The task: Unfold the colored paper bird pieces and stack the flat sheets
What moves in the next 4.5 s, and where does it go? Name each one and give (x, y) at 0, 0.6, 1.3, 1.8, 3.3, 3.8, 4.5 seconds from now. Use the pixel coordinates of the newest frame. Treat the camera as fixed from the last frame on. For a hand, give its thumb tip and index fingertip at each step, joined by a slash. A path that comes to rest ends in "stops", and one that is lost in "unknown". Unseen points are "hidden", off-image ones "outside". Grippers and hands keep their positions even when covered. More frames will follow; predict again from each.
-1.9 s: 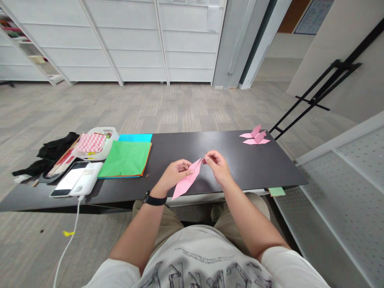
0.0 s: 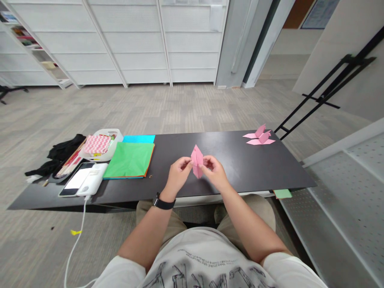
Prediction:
pink origami paper bird: (197, 161) (195, 164) (203, 174) (203, 177) (198, 177) (197, 169) (193, 170)
left hand: (193, 163)/(194, 163) (191, 163)/(194, 164) (198, 177)/(197, 177) (196, 178)/(198, 172) (192, 172)/(198, 175) (197, 172)/(196, 168) (195, 166)/(194, 163)
right hand: (199, 166)/(200, 162) (199, 166)/(199, 166) (201, 171)/(200, 172) (203, 172)/(202, 175) (208, 176)/(199, 171) (204, 169)/(203, 170) (200, 173)/(196, 161)

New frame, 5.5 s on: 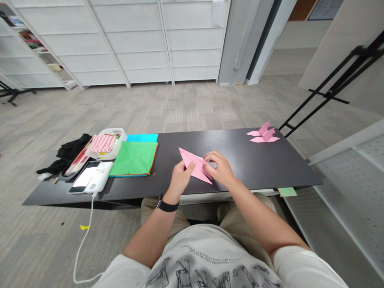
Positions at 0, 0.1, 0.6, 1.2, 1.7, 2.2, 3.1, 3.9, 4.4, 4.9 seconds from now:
pink origami paper bird: (196, 166) (197, 167) (196, 167) (197, 167) (195, 168) (199, 174) (204, 169) (206, 167) (204, 166) (203, 136)
left hand: (196, 162)/(196, 163) (197, 164)/(198, 164) (197, 164)/(197, 162) (192, 163)/(185, 155) (194, 166)/(193, 167) (195, 171)/(197, 169) (184, 166)/(182, 160) (190, 156)/(191, 158) (186, 157)/(183, 161) (177, 138)/(183, 136)
right hand: (204, 164)/(203, 163) (204, 164)/(202, 159) (201, 166)/(200, 163) (205, 166)/(204, 167) (209, 163)/(203, 161) (204, 164)/(200, 162) (218, 159)/(217, 156) (220, 165)/(217, 154) (221, 154)/(224, 155) (224, 135)/(219, 132)

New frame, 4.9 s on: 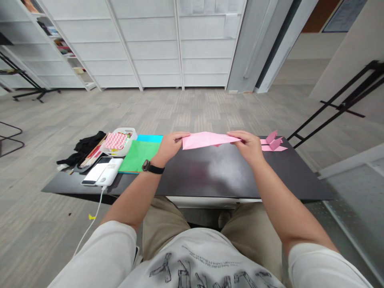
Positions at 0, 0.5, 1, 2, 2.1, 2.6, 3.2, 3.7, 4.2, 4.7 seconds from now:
pink origami paper bird: (209, 141) (203, 166) (204, 166) (203, 167) (203, 167) (203, 168) (201, 159) (146, 136) (142, 156) (142, 156)
left hand: (185, 141)/(191, 139) (201, 164)/(205, 156) (207, 172)/(206, 160) (204, 176)/(206, 163) (206, 182)/(208, 168) (208, 189)/(210, 170) (198, 165)/(198, 167) (130, 147)/(127, 149) (127, 165)/(123, 167) (151, 167)/(148, 161)
right hand: (230, 141)/(226, 138) (223, 180)/(213, 178) (211, 167)/(208, 156) (210, 170)/(209, 157) unknown

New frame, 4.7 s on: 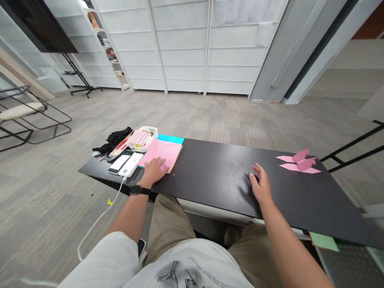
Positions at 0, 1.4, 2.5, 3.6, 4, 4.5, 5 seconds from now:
pink origami paper bird: (301, 166) (217, 182) (221, 179) (219, 176) (218, 174) (219, 175) (221, 184)
left hand: (167, 167)/(165, 160) (222, 180)/(217, 176) (220, 182)/(215, 173) (217, 172)/(217, 174) (216, 172)/(218, 170) (214, 172)/(216, 175) (218, 180)/(216, 179)
right hand: (250, 175)/(256, 164) (229, 180)/(224, 174) (225, 174)/(224, 175) (220, 179)/(221, 171) (220, 177)/(219, 176) (222, 175)/(223, 176) (223, 182)/(221, 183)

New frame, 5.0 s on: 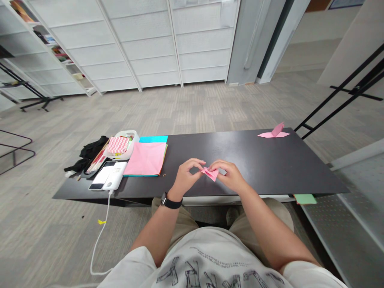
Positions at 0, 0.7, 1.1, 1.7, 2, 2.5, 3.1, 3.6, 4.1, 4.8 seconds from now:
pink origami paper bird: (211, 173) (215, 176) (212, 175) (212, 168) (212, 168) (212, 165) (208, 166) (208, 170) (206, 175) (211, 170)
left hand: (206, 171)/(204, 170) (208, 175)/(206, 175) (205, 172)/(209, 174) (209, 173)/(208, 172) (207, 171)/(209, 172) (208, 170)/(208, 171) (207, 166)/(200, 158) (204, 167)/(202, 163) (205, 173)/(201, 172) (200, 173)/(199, 164)
right hand: (211, 171)/(209, 172) (216, 172)/(214, 175) (215, 174)/(214, 174) (215, 169)/(215, 170) (216, 167)/(212, 169) (217, 167)/(212, 165) (214, 167)/(213, 161) (217, 169)/(216, 173) (217, 169)/(206, 165) (219, 164)/(218, 168)

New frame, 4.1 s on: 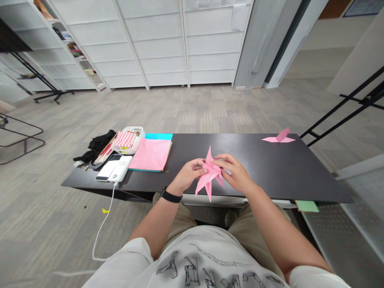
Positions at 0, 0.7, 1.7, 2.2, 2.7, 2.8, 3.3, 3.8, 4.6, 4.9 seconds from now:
pink origami paper bird: (209, 173) (214, 169) (211, 171) (207, 165) (217, 160) (215, 154) (203, 168) (203, 171) (206, 169) (207, 168)
left hand: (209, 171)/(204, 170) (203, 171)/(203, 162) (191, 160)/(192, 162) (190, 158)/(188, 163) (189, 160)/(193, 157) (187, 151)/(192, 150) (186, 151)/(192, 147) (209, 171)/(209, 161) (208, 176)/(209, 162) (210, 181)/(209, 162)
right hand: (221, 168)/(210, 163) (223, 164)/(221, 168) (227, 168)/(226, 159) (227, 164)/(227, 168) (232, 145)/(235, 150) (236, 139)/(235, 142) (218, 181)/(213, 180) (215, 180)/(209, 174) (213, 172)/(211, 159) (218, 168)/(216, 155)

